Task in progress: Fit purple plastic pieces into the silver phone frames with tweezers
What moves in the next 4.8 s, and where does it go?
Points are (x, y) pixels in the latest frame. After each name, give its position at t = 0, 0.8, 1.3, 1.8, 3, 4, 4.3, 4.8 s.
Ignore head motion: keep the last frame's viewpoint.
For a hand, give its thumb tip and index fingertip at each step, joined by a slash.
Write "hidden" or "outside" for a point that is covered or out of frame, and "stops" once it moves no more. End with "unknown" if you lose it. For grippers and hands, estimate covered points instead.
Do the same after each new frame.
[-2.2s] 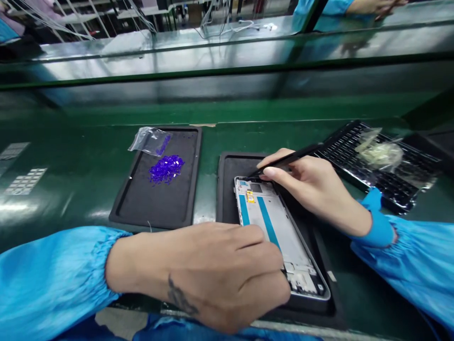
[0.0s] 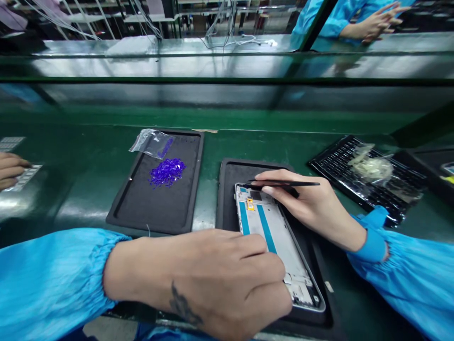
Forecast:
black tweezers: (282, 184) (289, 178) (284, 172) (283, 185) (288, 171) (290, 181) (289, 181) (285, 170)
silver phone frame: (274, 239) (273, 238) (265, 239) (259, 237) stops
left hand: (276, 307)/(254, 300) (276, 306)/(254, 299) (265, 308)/(248, 301) (259, 299)/(242, 292) (239, 194)/(241, 187) (239, 192)/(236, 202) (239, 192)/(236, 202) (253, 297)/(251, 279)
right hand: (265, 185)/(254, 180) (267, 182)/(259, 180) (264, 178)/(259, 181) (264, 187)/(256, 182) (268, 177)/(262, 178) (263, 185)/(255, 189) (261, 186)/(252, 190) (267, 171)/(262, 175)

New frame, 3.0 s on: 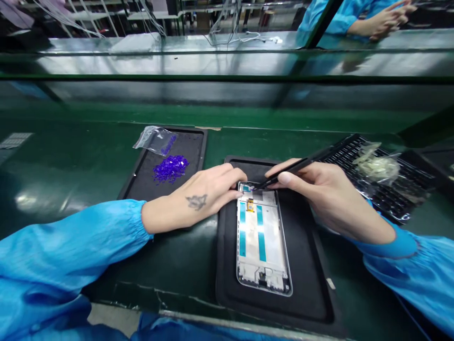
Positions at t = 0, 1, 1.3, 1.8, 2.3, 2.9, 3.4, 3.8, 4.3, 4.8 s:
black tweezers: (292, 169) (295, 178) (294, 178) (289, 167) (339, 141) (371, 135) (310, 163) (295, 170) (295, 170) (302, 167)
small purple plastic piece: hidden hidden hidden hidden (298, 209) (268, 194) (245, 183) stops
left hand: (242, 191)/(245, 184) (242, 189)/(239, 199) (243, 189)/(240, 199) (256, 292)/(253, 274) (261, 264)/(252, 254) (295, 204)/(293, 212) (249, 182)/(246, 184) (245, 180)/(248, 183) (246, 185)/(248, 186) (243, 187)/(250, 189)
right hand: (272, 174)/(266, 176) (267, 182)/(259, 186) (265, 183)/(256, 187) (271, 168)/(266, 173) (312, 142)/(302, 148) (341, 133)/(328, 140) (287, 162)/(277, 166) (269, 172)/(261, 173) (269, 171)/(265, 185) (278, 170)/(272, 186)

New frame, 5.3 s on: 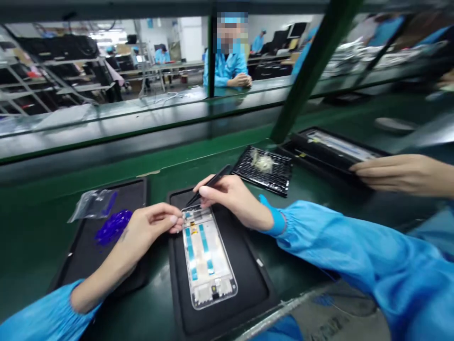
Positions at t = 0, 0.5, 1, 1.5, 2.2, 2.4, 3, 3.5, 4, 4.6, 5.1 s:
black tweezers: (209, 186) (212, 180) (210, 184) (205, 186) (204, 186) (207, 176) (203, 184) (200, 190) (204, 187) (197, 187) (197, 185)
silver phone frame: (206, 255) (206, 255) (206, 255) (206, 255) (206, 255) (204, 246) (210, 238) stops
left hand: (185, 215)/(183, 215) (191, 221)/(183, 217) (183, 211)/(183, 207) (181, 209)/(183, 204) (180, 209)/(184, 204) (201, 280)/(195, 263) (199, 292)/(202, 269) (197, 290)/(204, 270) (198, 290)/(204, 270) (197, 287)/(204, 273) (197, 289)/(204, 267)
right hand: (196, 190)/(195, 193) (205, 177)/(202, 178) (192, 193)/(192, 192) (189, 194)/(192, 194) (191, 194)/(193, 195) (193, 183)/(196, 183) (191, 191)/(194, 193) (190, 196)/(192, 201) (193, 196)/(192, 199) (186, 195)/(191, 200) (185, 194)/(190, 196)

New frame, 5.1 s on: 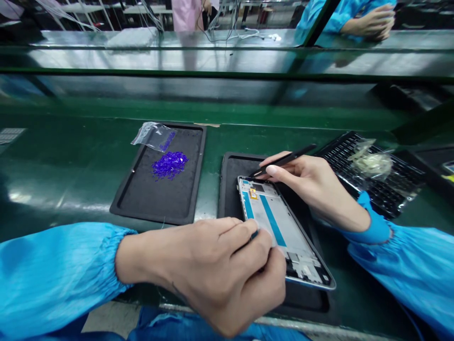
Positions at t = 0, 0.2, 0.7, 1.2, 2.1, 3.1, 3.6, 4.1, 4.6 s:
black tweezers: (284, 160) (283, 159) (282, 160) (282, 161) (292, 166) (293, 168) (299, 165) (324, 162) (307, 164)
silver phone frame: (279, 228) (279, 228) (279, 229) (281, 230) (266, 236) stops
left hand: (273, 280)/(276, 258) (273, 282)/(276, 255) (275, 283)/(275, 255) (275, 283)/(276, 255) (259, 301)/(269, 271) (246, 183)/(244, 185) (252, 179)/(249, 188) (253, 174)/(256, 178) (251, 173)/(260, 177)
right hand: (263, 165)/(260, 169) (263, 164)/(261, 166) (263, 166)/(262, 170) (263, 166)/(261, 168) (272, 166)/(269, 173) (273, 169)/(269, 174) (281, 166)/(275, 170) (295, 161)/(286, 161) (281, 166)/(274, 167)

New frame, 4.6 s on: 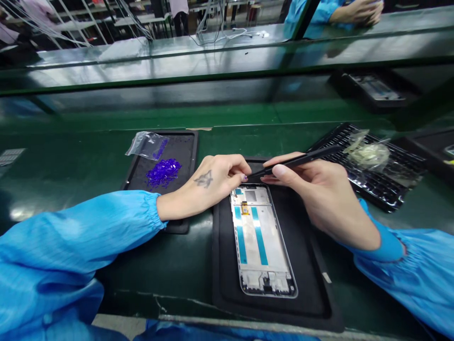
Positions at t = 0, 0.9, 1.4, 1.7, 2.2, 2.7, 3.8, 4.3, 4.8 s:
black tweezers: (295, 162) (307, 160) (276, 162) (281, 160) (274, 166) (278, 169) (271, 164) stops
silver phone frame: (260, 239) (260, 239) (260, 235) (262, 237) (276, 239) (276, 240) (274, 241) stops
left hand: (242, 175)/(251, 178) (246, 177)/(255, 172) (253, 299)/(253, 265) (255, 302)/(259, 252) (273, 314)/(265, 250) (272, 321)/(264, 250) (265, 319)/(264, 250) stops
right hand: (269, 166)/(264, 167) (280, 161)/(275, 160) (258, 164)/(257, 167) (261, 165)/(259, 166) (255, 174)/(252, 175) (256, 177)/(249, 177) (252, 173)/(249, 176) (253, 169)/(250, 172) (253, 173)/(251, 180)

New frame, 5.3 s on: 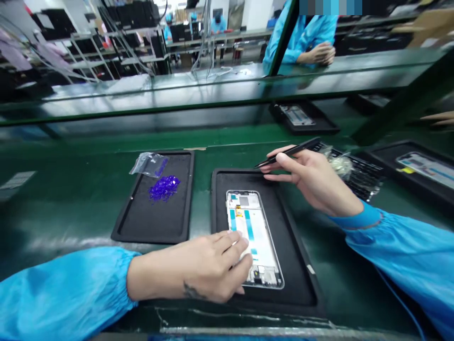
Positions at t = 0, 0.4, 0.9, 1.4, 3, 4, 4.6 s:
black tweezers: (288, 153) (415, 115) hidden hidden (282, 157) (246, 174) (255, 157)
silver phone frame: (253, 237) (258, 236) (224, 131) (177, 122) (149, 125) stops
black tray: (261, 240) (264, 241) (226, 132) (179, 125) (153, 126) stops
silver phone frame: (296, 115) (296, 115) (298, 113) (278, 118) (231, 234) stops
black tray: (302, 117) (302, 117) (303, 115) (283, 120) (244, 247) stops
left hand: (248, 288)/(249, 253) (246, 288)/(239, 287) (215, 150)/(215, 147) (179, 133)/(171, 134) (165, 192)/(165, 198) (171, 192)/(176, 195) (222, 177)/(222, 174)
right hand: (273, 154)/(268, 156) (386, 112)/(365, 116) (302, 132)/(304, 125) (273, 137)/(272, 130) (267, 148)/(254, 163) (239, 175)/(230, 166) (242, 157)/(237, 157)

